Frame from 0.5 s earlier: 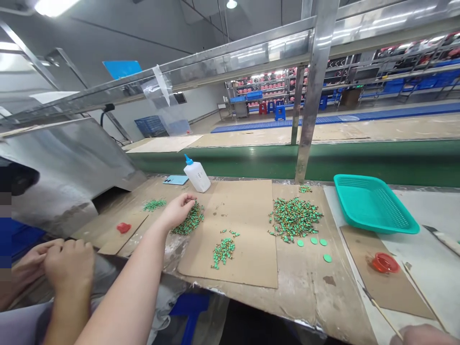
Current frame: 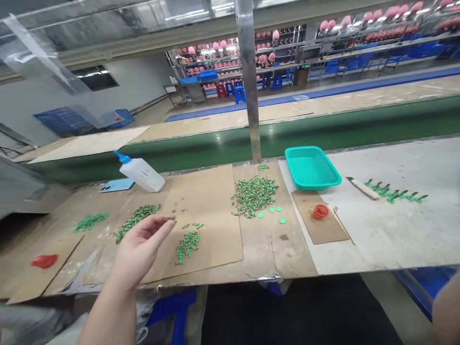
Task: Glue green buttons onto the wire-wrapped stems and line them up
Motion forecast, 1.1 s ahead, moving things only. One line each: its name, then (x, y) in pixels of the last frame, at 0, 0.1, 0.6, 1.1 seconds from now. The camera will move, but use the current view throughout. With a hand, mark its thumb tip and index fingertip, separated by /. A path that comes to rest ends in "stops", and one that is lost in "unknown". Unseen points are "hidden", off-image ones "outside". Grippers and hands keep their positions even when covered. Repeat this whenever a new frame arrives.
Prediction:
wooden glue applicator with needle tip: hidden hidden (316, 259) (278, 246)
green and black wire-wrapped stem: (170, 223) (175, 226) (229, 257) (249, 259)

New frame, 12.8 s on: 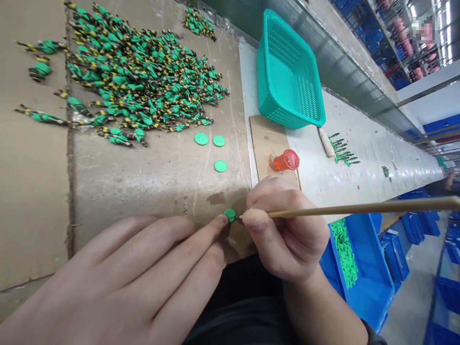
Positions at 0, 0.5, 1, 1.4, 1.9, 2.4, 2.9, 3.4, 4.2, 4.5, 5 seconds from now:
wooden glue applicator with needle tip: (338, 209) (356, 190) (382, 261) (352, 204) (306, 199) (309, 196) (307, 196) (307, 195) (291, 170) (282, 174) (255, 206)
green and black wire-wrapped stem: hidden hidden (183, 216) (195, 219) (233, 217) (231, 214) (234, 214) (235, 217) (230, 214) (232, 215) (234, 215)
right hand: (243, 217)/(255, 240) (288, 207)/(277, 210) (343, 249)/(365, 179) (326, 220)/(369, 216) (295, 215)/(290, 211) (301, 218)/(295, 209) (300, 217)/(294, 208) (303, 213)/(299, 210) (288, 208)/(282, 210) (284, 207)/(276, 216) (274, 215)/(262, 234)

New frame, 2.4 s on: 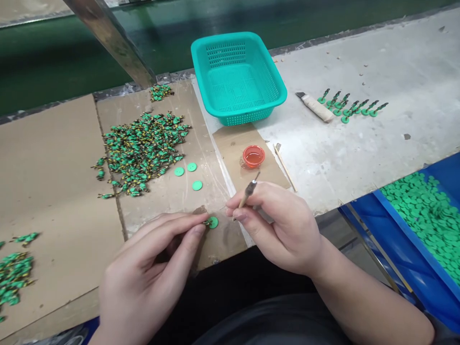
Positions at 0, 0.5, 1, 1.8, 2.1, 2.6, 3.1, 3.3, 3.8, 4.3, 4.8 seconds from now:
wooden glue applicator with needle tip: (245, 196) (245, 196) (234, 198) (207, 184) (194, 193) (146, 232) (217, 192) (215, 194) (203, 215) (236, 192) (209, 216)
left hand: (199, 229)/(208, 222) (202, 229)/(210, 223) (205, 232)/(211, 228) (202, 233)/(206, 227) (202, 234)/(204, 226) (195, 235)/(193, 228) (205, 230)/(207, 227) stops
right hand: (231, 221)/(227, 214) (233, 220)/(227, 213) (227, 217)/(223, 215) (209, 217)/(214, 218) (204, 218)/(210, 224) (197, 226)/(196, 241) (217, 214)/(222, 220) (216, 218)/(222, 224) (213, 230)/(214, 234) (214, 227)/(225, 228) (213, 234)/(219, 238)

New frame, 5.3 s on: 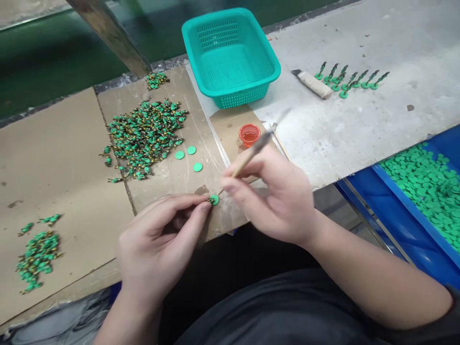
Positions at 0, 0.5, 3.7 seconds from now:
wooden glue applicator with needle tip: (248, 157) (256, 166) (250, 184)
green and black wire-wrapped stem: (211, 200) (178, 212) hidden
round green button: (214, 199) (192, 215) hidden
left hand: (205, 207)/(206, 203) (176, 210)/(171, 210) unknown
right hand: (219, 188)/(225, 192) (235, 188)/(246, 192) (224, 202)/(235, 206)

